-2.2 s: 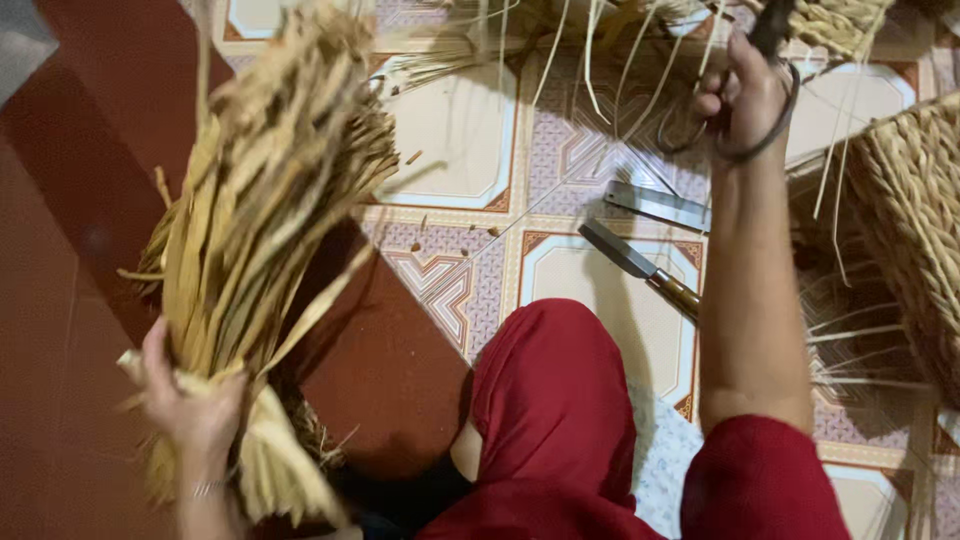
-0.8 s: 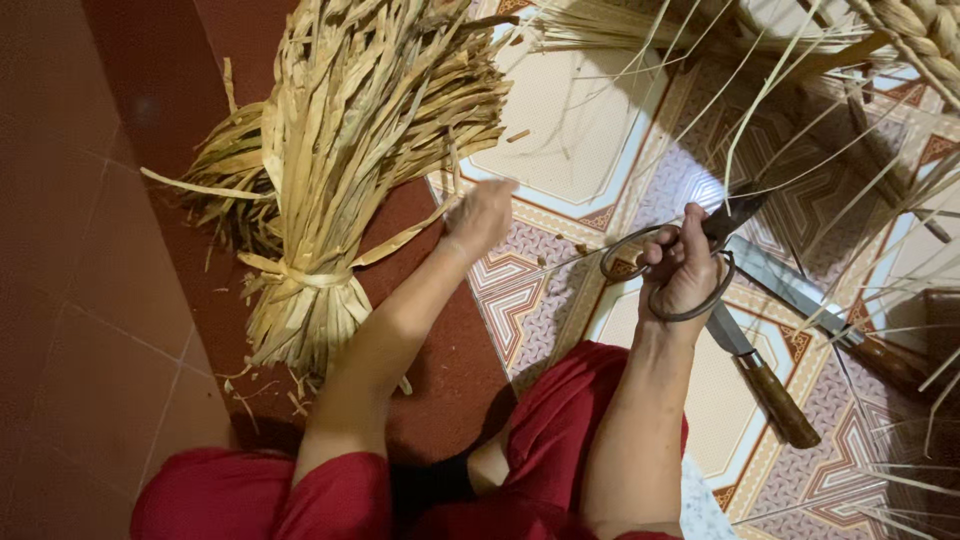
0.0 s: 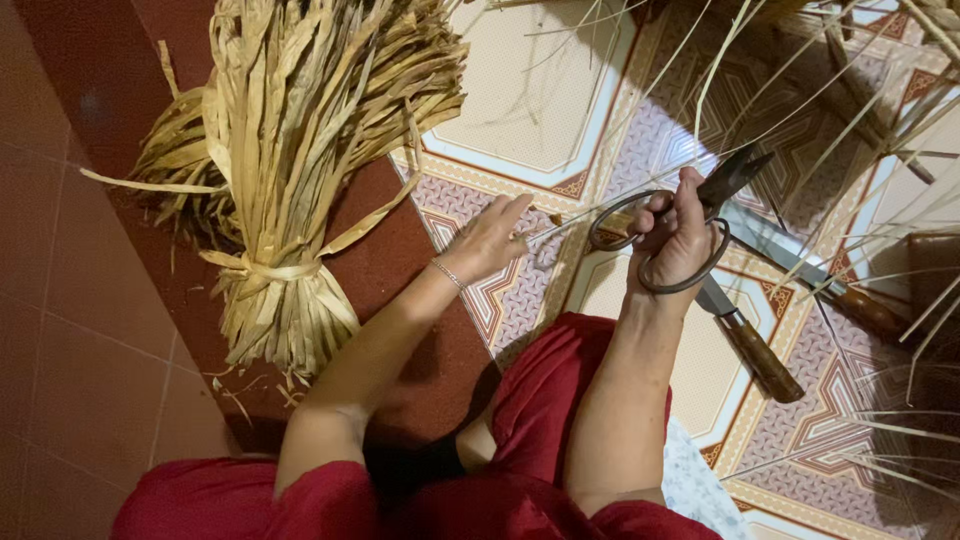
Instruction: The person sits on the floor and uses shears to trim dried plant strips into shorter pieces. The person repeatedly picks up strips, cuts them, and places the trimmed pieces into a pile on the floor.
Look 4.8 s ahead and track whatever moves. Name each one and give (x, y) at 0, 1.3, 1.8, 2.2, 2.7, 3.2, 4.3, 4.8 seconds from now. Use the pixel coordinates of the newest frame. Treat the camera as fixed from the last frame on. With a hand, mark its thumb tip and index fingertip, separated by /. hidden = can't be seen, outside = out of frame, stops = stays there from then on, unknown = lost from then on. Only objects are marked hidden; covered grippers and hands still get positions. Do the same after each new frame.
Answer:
black metal shears: (690, 210) (697, 186) (643, 173) (553, 183) (519, 196) (524, 199) (623, 211) (532, 193)
tied bundle of dried plant strips: (285, 158) (285, 158) (285, 158) (285, 158) (285, 158) (293, 113) (362, 306) (349, 303)
left hand: (524, 245)/(530, 205) (428, 307)/(433, 299) (306, 381)/(306, 375) (238, 332)/(235, 321) (286, 259)/(222, 237) (329, 222)/(257, 184) (362, 336)/(320, 271) (461, 177)/(447, 164)
right hand: (693, 181)/(687, 174) (708, 136)/(705, 137) (631, 136)/(643, 134) (522, 172)/(533, 158) (495, 202)/(508, 187) (498, 202)/(513, 182) (613, 184)/(607, 184) (530, 182)/(514, 179)

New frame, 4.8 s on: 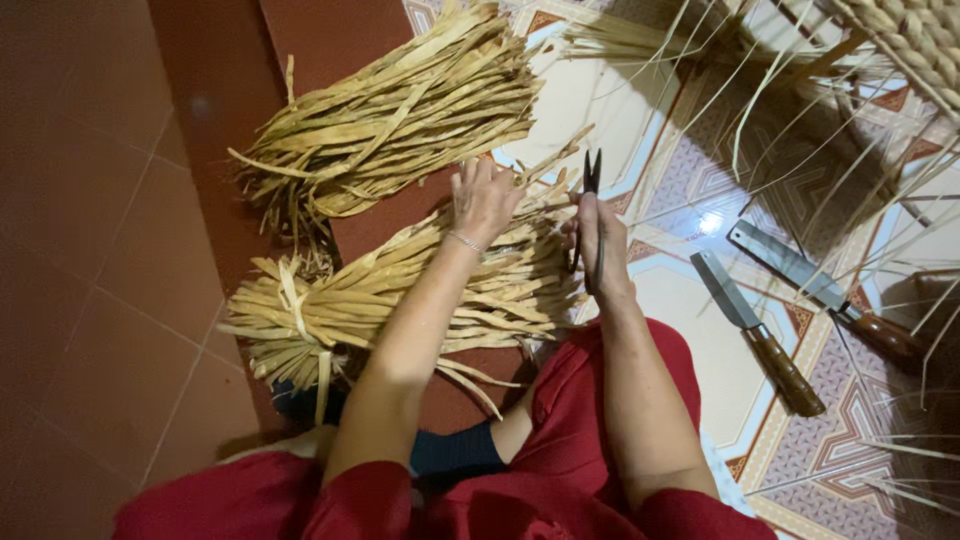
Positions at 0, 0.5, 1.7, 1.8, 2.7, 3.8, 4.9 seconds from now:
black metal shears: (588, 210) (574, 217) (627, 215) (627, 214) (586, 221) (654, 212) (629, 214)
short dried plant strip pieces: hidden (505, 169) hidden hidden (508, 215) (512, 198) (422, 190)
long dried plant strip: (552, 158) (551, 145) (551, 145) (551, 145) (532, 173) (545, 169) (532, 175)
left hand: (524, 194)/(513, 182) (509, 178)/(513, 164) (525, 162)/(522, 158) (524, 161)/(522, 155) (507, 226)/(500, 224) (532, 194)/(522, 214) (450, 187)/(450, 189)
right hand: (589, 198)/(571, 200) (573, 206)/(554, 207) (652, 196)/(607, 204) (646, 194)/(603, 202) (581, 210)/(571, 202) (681, 199)/(631, 197) (642, 196)/(605, 206)

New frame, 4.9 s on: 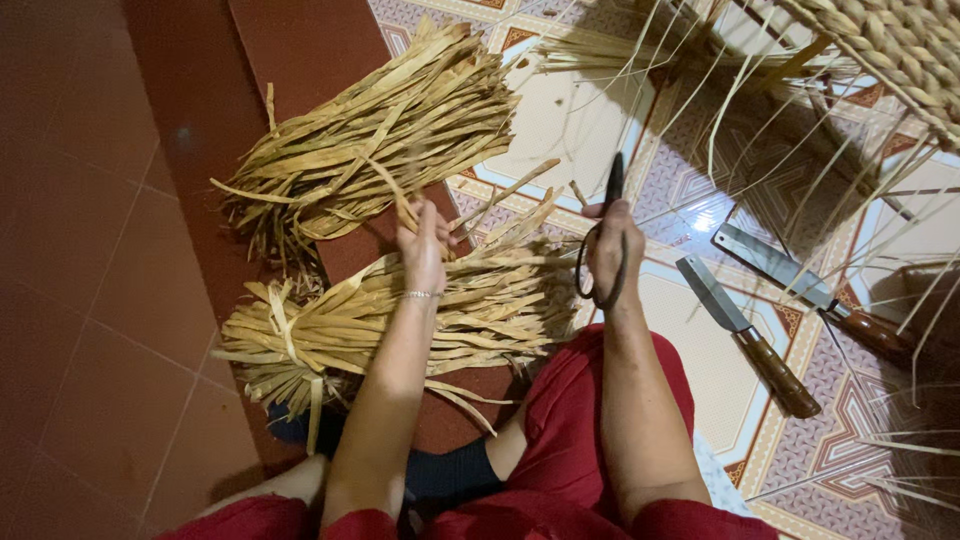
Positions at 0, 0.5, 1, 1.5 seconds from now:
black metal shears: (610, 222) (608, 224) (568, 240) (521, 250)
short dried plant strip pieces: (405, 207) (470, 199) (431, 209) (432, 219)
left hand: (433, 203)/(433, 205) (482, 226)/(474, 218) (463, 209)/(465, 210) (466, 232)/(461, 228)
right hand: (622, 204)/(587, 215) (622, 205)/(589, 214) (563, 215)/(547, 233) (509, 240)/(510, 244)

